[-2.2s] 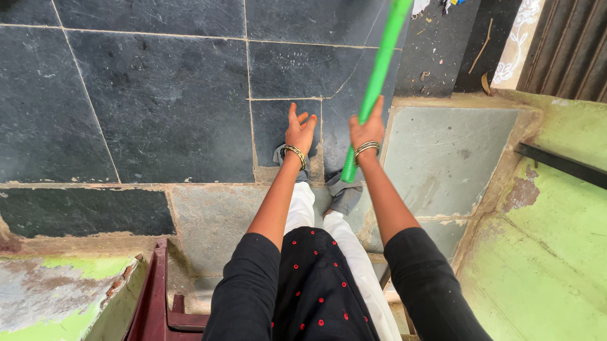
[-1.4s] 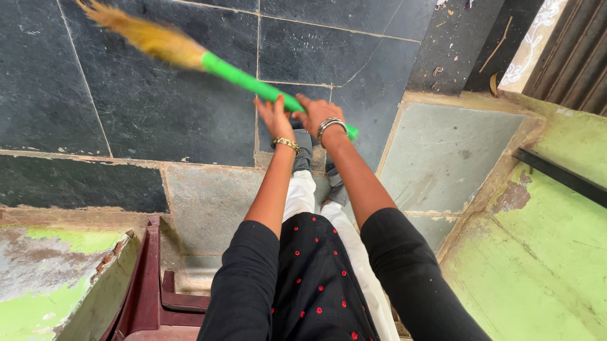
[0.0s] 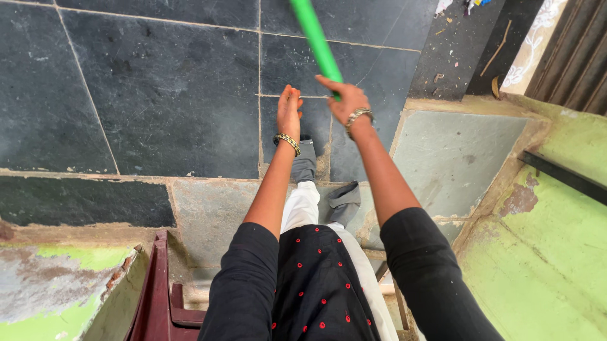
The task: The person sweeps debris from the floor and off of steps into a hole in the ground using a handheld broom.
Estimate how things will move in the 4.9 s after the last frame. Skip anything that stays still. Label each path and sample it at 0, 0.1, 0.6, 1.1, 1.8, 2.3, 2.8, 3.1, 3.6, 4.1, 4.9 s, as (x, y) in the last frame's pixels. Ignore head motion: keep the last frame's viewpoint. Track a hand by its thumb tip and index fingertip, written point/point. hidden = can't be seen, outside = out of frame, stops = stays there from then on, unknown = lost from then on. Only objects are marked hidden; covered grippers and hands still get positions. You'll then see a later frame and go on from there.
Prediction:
grass broom with green handle: (316, 40) (348, 40) (415, 63) (409, 75) (331, 66) (410, 82) (439, 105) (398, 101) (425, 108) (397, 90) (429, 93)
left hand: (293, 91)/(288, 86) (299, 93)/(294, 88) (311, 96)/(304, 91) (313, 106)/(306, 99) (309, 110)/(302, 101) (340, 120)/(332, 110) (377, 146)/(368, 135) (375, 151)/(366, 140) (374, 146)/(365, 135) (363, 121)/(353, 109) (350, 119)/(340, 109)
right hand: (330, 101)/(320, 77) (348, 101)/(343, 72) (391, 119)/(395, 91) (386, 125)/(388, 99) (344, 143)/(334, 121) (397, 142)/(396, 117) (415, 175)/(419, 153) (412, 181)/(397, 165) (409, 169)/(409, 144) (389, 161)/(387, 137) (385, 155)/(400, 129)

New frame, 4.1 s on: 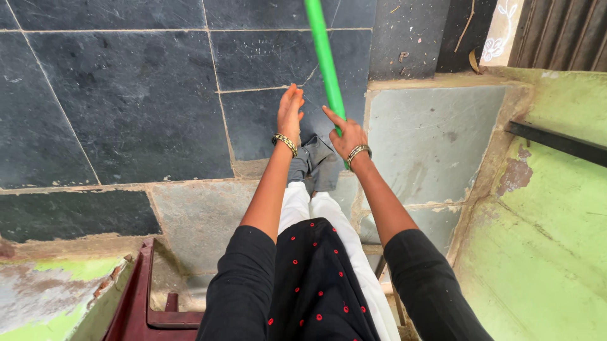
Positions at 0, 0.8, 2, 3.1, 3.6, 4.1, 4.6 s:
grass broom with green handle: (325, 57) (362, 57) (427, 93) (420, 57) (434, 46) (426, 31) (451, 47)
left hand: (297, 92)/(293, 85) (284, 93)/(281, 87) (377, 120)/(367, 111) (398, 93)/(385, 87) (397, 72)/(385, 67) (393, 65)/(383, 63) (382, 53)/(371, 51)
right hand: (334, 133)/(324, 107) (332, 128)/(342, 99) (394, 149)/(402, 126) (416, 133)/(408, 112) (394, 124)/(407, 98) (419, 73)/(413, 65) (418, 72)/(436, 67)

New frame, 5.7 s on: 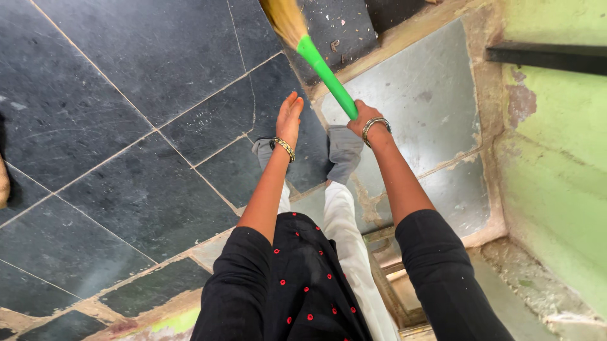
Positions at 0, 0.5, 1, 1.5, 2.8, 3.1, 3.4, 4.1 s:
grass broom with green handle: (311, 55) (395, 36) (319, 70) (396, 44) (386, 69) (407, 72) (343, 90) (353, 88)
left hand: (299, 101)/(294, 93) (332, 102)/(324, 95) (333, 108)/(325, 101) (337, 105)/(328, 97) (349, 108)/(343, 105) (354, 104)/(348, 101) (353, 107)/(347, 103) (350, 107)/(344, 104)
right hand: (349, 125)/(355, 104) (437, 97)/(431, 57) (362, 128)/(357, 92) (439, 96)/(426, 56) (433, 120)/(444, 111) (405, 129)/(417, 127) (380, 142)/(381, 120) (377, 138)/(383, 101)

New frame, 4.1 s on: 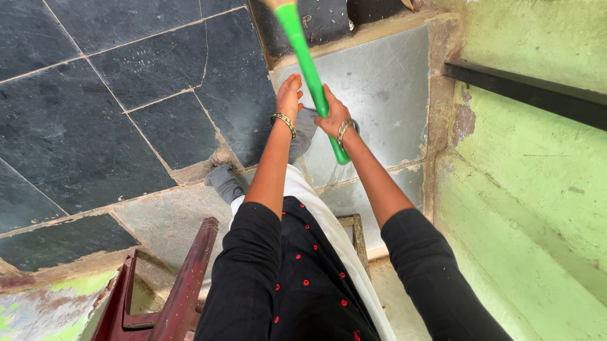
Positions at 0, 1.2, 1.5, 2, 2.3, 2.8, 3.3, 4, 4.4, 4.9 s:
grass broom with green handle: (303, 57) (331, 52) (291, 55) (323, 54) (299, 55) (295, 51) (279, 36) (281, 40) (352, 37) (300, 55)
left hand: (297, 77)/(295, 75) (276, 83)/(276, 82) (288, 79)/(287, 77) (293, 75)/(291, 73) (300, 70)/(299, 68) (282, 77)/(282, 74) (261, 77)/(264, 77) (245, 76)/(250, 76) (260, 80)/(263, 80) (279, 86)/(280, 85)
right hand: (319, 117)/(330, 79) (313, 101)/(339, 75) (311, 118)/(317, 80) (313, 89)/(337, 71) (305, 96)/(313, 74) (311, 60)/(299, 67) (293, 47)/(278, 55) (312, 91)/(310, 61) (363, 75)/(371, 44) (315, 104)/(321, 82)

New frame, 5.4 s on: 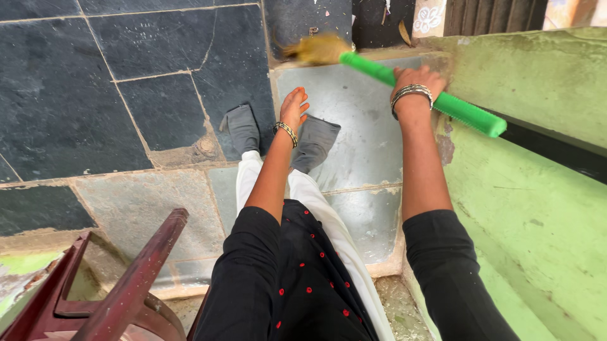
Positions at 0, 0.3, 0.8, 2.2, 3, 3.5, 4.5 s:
grass broom with green handle: (375, 69) (381, 53) (317, 84) (431, 52) (341, 75) (348, 75) (341, 69)
left hand: (301, 90)/(300, 88) (310, 95)/(308, 94) (308, 98)/(306, 97) (327, 90)/(324, 89) (309, 93)/(308, 93) (292, 93)/(292, 92) (294, 93)/(288, 91)
right hand: (402, 91)/(395, 77) (388, 105)/(402, 75) (341, 128)/(343, 117) (451, 64)/(453, 47) (334, 129)/(350, 106) (343, 104)/(341, 104) (326, 86)/(330, 84)

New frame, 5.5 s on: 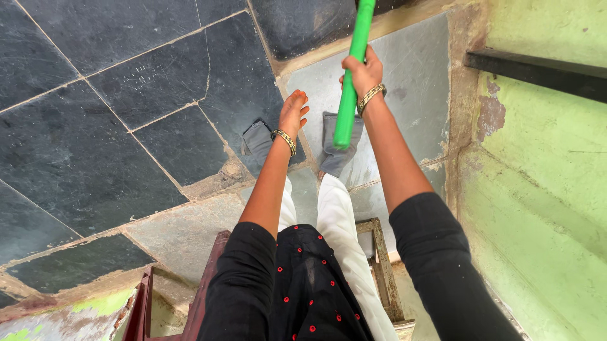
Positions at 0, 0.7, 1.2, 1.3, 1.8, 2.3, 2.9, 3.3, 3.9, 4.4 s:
grass broom with green handle: (358, 47) (338, 58) (333, 31) (314, 9) outside outside outside outside outside outside
left hand: (302, 93)/(298, 91) (308, 93)/(304, 88) (311, 68)/(306, 60) (308, 62)/(304, 52) (291, 53)/(279, 28) (264, 8)/outside (283, 22)/outside (282, 24)/outside (281, 39)/(264, 5) (285, 46)/(270, 13)
right hand: (346, 63)/(352, 49) (338, 98)/(338, 84) (330, 91)/(344, 57) (320, 87)/(331, 52) (322, 27)/(328, 4) (274, 1)/outside outside (292, 34)/outside (329, 24)/outside (317, 55)/(308, 20)

